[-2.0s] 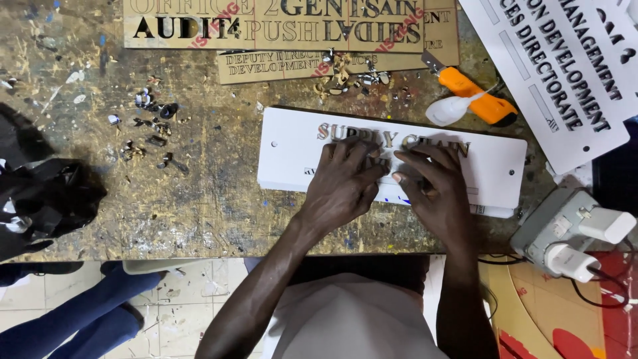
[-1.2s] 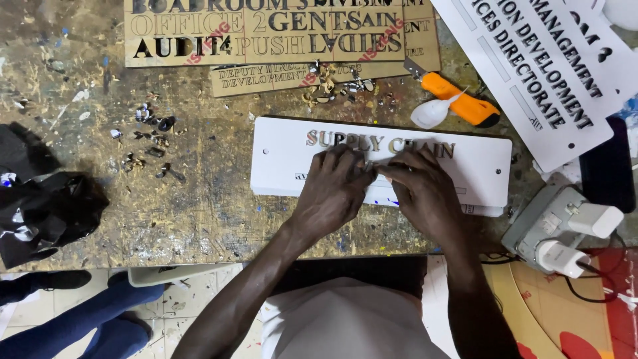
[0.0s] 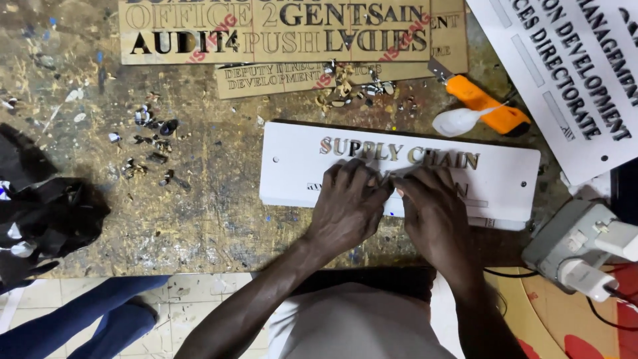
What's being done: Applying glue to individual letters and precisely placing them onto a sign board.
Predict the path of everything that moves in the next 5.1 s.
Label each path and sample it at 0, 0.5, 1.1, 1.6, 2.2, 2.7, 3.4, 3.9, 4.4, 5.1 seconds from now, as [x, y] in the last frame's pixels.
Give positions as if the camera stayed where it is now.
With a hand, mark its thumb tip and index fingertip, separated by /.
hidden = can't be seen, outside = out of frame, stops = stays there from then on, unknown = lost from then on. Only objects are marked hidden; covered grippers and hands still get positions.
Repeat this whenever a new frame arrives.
small white glue bottle: [458, 122] [458, 122] [458, 122] [458, 122] [458, 122] [492, 149] [454, 193] [489, 188] [516, 209] [458, 219]
left hand: [378, 200]/[389, 184] [375, 202]/[382, 193] [376, 204]/[391, 188] [378, 210]/[394, 187] [369, 216]/[389, 188] [374, 206]/[390, 188] [290, 177]/[298, 175] [424, 221]/[427, 205] [428, 216]/[428, 204] [415, 220]/[422, 194]
right hand: [407, 195]/[390, 186] [434, 189]/[419, 176] [466, 210]/[456, 196] [462, 202]/[455, 189] [455, 152]/[498, 115] [486, 156]/[498, 137] [447, 207]/[463, 172] [477, 197]/[501, 172] [494, 212]/[530, 193] [433, 219]/[448, 203]

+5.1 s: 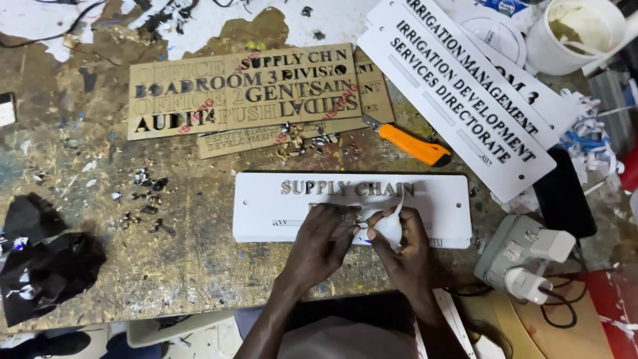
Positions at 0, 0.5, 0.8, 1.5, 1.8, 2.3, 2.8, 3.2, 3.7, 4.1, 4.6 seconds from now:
small white glue bottle: [390, 227] [375, 235] [362, 245] [353, 247] [363, 237] [385, 228] [389, 246] [374, 247] [442, 186] [420, 187] [418, 176]
cut-out letter S: [362, 224] [350, 236] [336, 239] [331, 242] [340, 237] [358, 233] [360, 243] [350, 237] [332, 217] [335, 216] [328, 208]
left hand: [356, 232]/[358, 209] [347, 251]/[342, 226] [328, 256]/[332, 236] [320, 256]/[325, 237] [328, 250]/[334, 233] [350, 246]/[361, 230] [347, 255]/[350, 246] [344, 253]/[342, 230] [330, 229]/[332, 214] [333, 225]/[335, 211] [332, 219]/[330, 208]
right hand: [372, 231]/[383, 216] [360, 233]/[375, 223] [350, 242]/[363, 229] [340, 245]/[355, 233] [348, 236]/[360, 227] [366, 230]/[378, 218] [369, 243]/[377, 234] [357, 246]/[361, 236] [412, 179]/[435, 144] [401, 180]/[415, 169] [391, 177]/[402, 159]

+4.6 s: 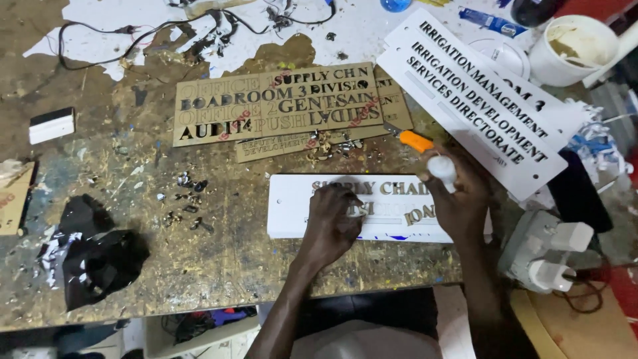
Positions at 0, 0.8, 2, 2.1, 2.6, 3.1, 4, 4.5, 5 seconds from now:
small white glue bottle: [443, 171] [450, 215] [433, 223] [433, 222] [432, 222] [429, 221] [428, 223] [435, 225] [434, 228]
right hand: [417, 175]/[426, 158] [437, 220]/[457, 213] [433, 225]/[438, 223] [432, 225]/[438, 222] [431, 224]/[438, 220] [428, 225]/[434, 219] [427, 226]/[431, 220] [434, 227]/[439, 221] [432, 229]/[437, 225]

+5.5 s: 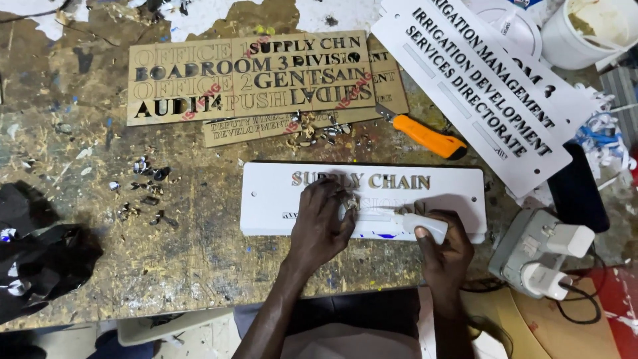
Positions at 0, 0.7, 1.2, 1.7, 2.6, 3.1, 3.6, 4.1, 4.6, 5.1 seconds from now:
small white glue bottle: [424, 227] [430, 227] [426, 225] [435, 208] [399, 141] stops
cut-out letter S: [351, 202] [352, 202] [350, 201] [354, 206] [363, 208] [368, 208] [367, 202] stops
left hand: [353, 212]/[348, 193] [352, 212]/[348, 194] [353, 211]/[348, 194] [356, 213]/[357, 200] [362, 216]/[361, 202] [371, 220]/[367, 200] [366, 212]/[364, 198] [362, 211]/[364, 196] [359, 211]/[364, 196] [354, 204]/[356, 192]
right hand: [421, 227]/[426, 218] [427, 227]/[433, 218] [423, 226]/[430, 214] [418, 212]/[438, 187] [372, 216]/[366, 203] [378, 215]/[374, 202] [373, 208]/[373, 196] [369, 208]/[369, 198] stops

